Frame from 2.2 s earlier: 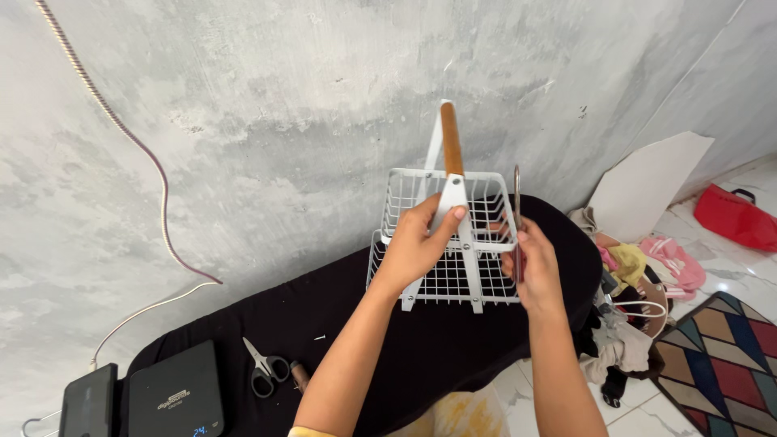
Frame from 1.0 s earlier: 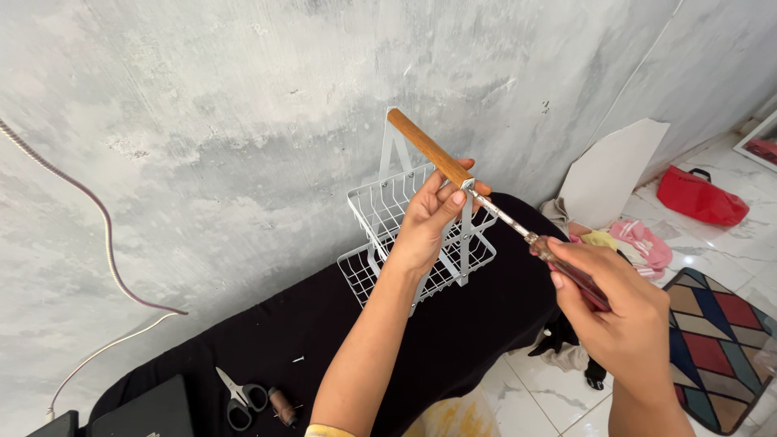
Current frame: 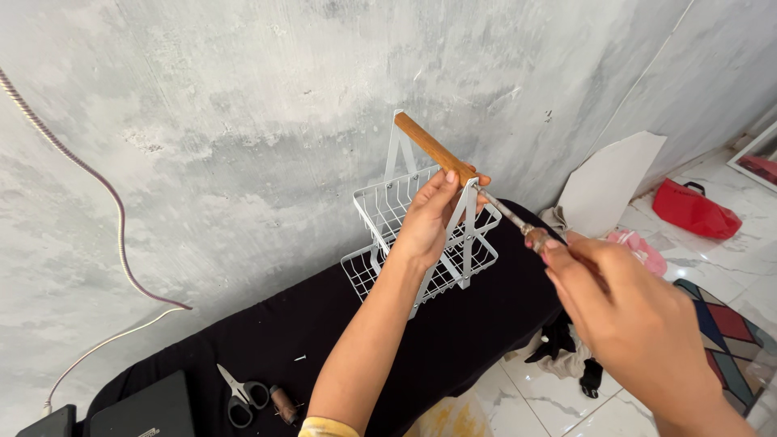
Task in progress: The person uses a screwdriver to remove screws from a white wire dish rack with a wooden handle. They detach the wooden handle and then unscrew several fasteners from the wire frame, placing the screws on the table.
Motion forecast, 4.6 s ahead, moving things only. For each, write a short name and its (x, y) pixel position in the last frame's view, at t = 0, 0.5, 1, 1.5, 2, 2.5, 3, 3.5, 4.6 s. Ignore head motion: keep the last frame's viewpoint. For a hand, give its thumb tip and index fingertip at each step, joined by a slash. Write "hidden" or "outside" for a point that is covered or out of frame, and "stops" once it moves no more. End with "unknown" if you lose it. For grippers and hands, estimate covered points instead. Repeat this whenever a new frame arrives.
pink-handled screwdriver: (537, 238) (535, 241) (536, 240) (550, 235) (559, 235) (555, 238) (554, 237) (549, 243) (563, 241)
right hand: (555, 273)/(561, 246) (545, 268)/(559, 241) (549, 275)/(545, 244) (565, 268)/(578, 240) (586, 252)/(589, 238) (579, 270)/(569, 257) (571, 260)/(592, 240) (550, 277)/(581, 247) (595, 264)/(599, 249)

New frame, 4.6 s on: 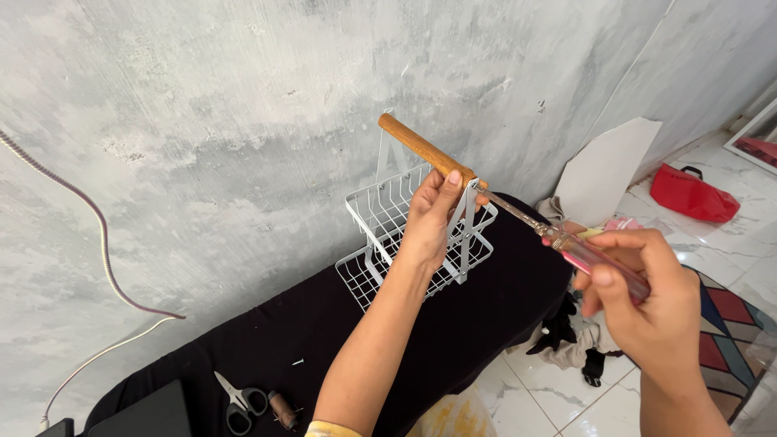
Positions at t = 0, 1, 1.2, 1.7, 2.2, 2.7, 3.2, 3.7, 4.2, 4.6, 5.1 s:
right hand: (592, 260)/(595, 245) (583, 248)/(597, 244) (559, 272)/(583, 272) (590, 248)/(592, 237) (566, 271)/(571, 256) (587, 252)/(587, 237) (570, 272)/(570, 257) (584, 246)/(593, 235) (559, 274)/(562, 252) (587, 243)/(593, 235) (567, 269)/(569, 261)

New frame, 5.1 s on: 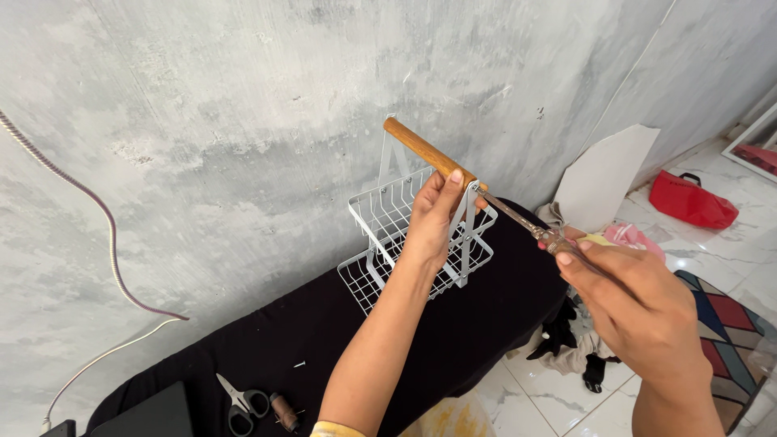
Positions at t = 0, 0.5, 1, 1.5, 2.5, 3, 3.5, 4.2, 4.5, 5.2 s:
right hand: (565, 269)/(567, 261) (584, 252)/(596, 238) (569, 263)/(579, 250) (591, 253)/(602, 246) (569, 272)/(581, 261) (588, 248)/(599, 228) (574, 268)/(570, 256) (580, 259)/(588, 240) (570, 276)/(595, 240) (570, 275)/(573, 254)

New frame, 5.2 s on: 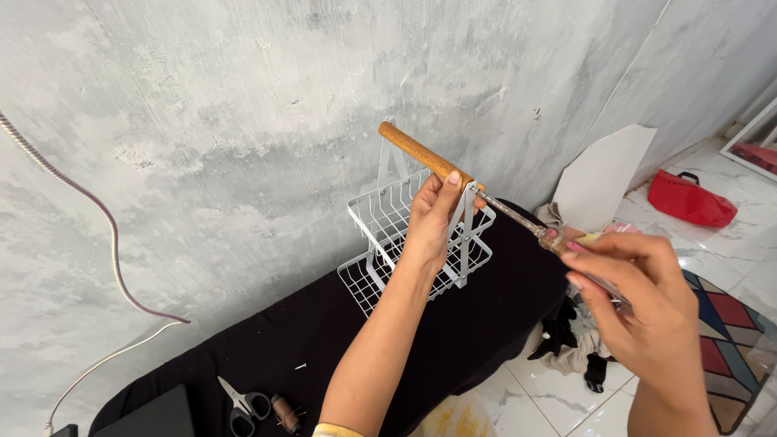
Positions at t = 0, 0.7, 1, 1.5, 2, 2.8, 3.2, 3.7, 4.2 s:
right hand: (567, 274)/(569, 253) (568, 268)/(570, 254) (581, 265)/(615, 232) (582, 257)/(584, 249) (599, 245)/(594, 236) (599, 250)/(592, 240) (580, 267)/(595, 239) (586, 266)/(574, 256) (590, 262)/(581, 258)

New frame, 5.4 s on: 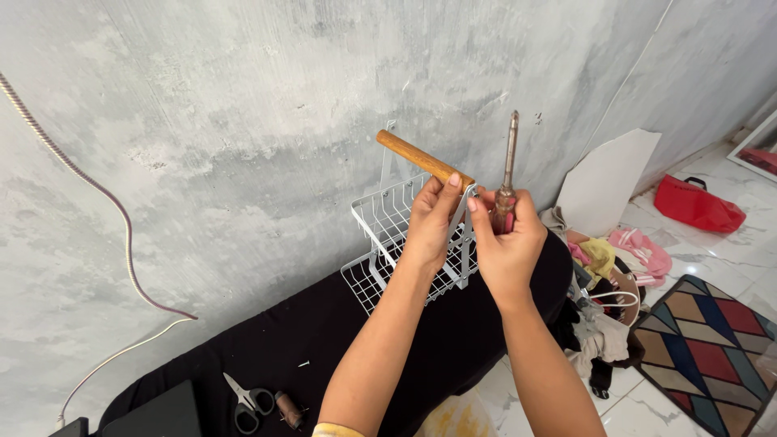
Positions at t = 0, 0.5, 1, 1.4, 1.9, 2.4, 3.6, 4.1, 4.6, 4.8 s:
wooden handle: (424, 160) (430, 160) (405, 158) (306, 234) (284, 347) (284, 354) (295, 342) stops
pink-handled screwdriver: (506, 188) (489, 190) (508, 212) (431, 269) (311, 353) (338, 344) (506, 303) (501, 300) stops
small metal screw: (474, 194) hidden hidden hidden hidden hidden (319, 351) stops
left hand: (454, 175)/(466, 181) (456, 175)/(468, 184) (431, 165)/(444, 173) (340, 268)/(340, 259) (304, 377)/(278, 377) (306, 367)/(282, 365) (444, 248)/(444, 239) (442, 252)/(443, 243) stops
right hand: (472, 198)/(486, 200) (474, 198)/(489, 197) (485, 222)/(493, 223) (411, 304)/(419, 299) (315, 369)/(318, 359) (337, 366)/(338, 361) (518, 324)/(518, 296) (511, 319)/(511, 292) (505, 334)/(509, 302) (518, 317)/(507, 297)

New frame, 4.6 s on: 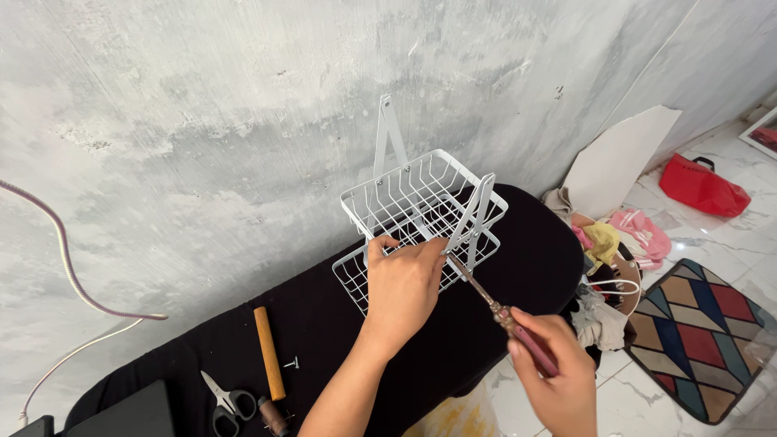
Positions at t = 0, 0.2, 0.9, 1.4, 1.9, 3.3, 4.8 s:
right hand: (510, 349)/(517, 313) (527, 332)/(516, 306) (530, 331)/(527, 318) (553, 338)/(560, 316) (530, 351)/(541, 336) (553, 339)/(546, 321) (549, 337)/(548, 318)

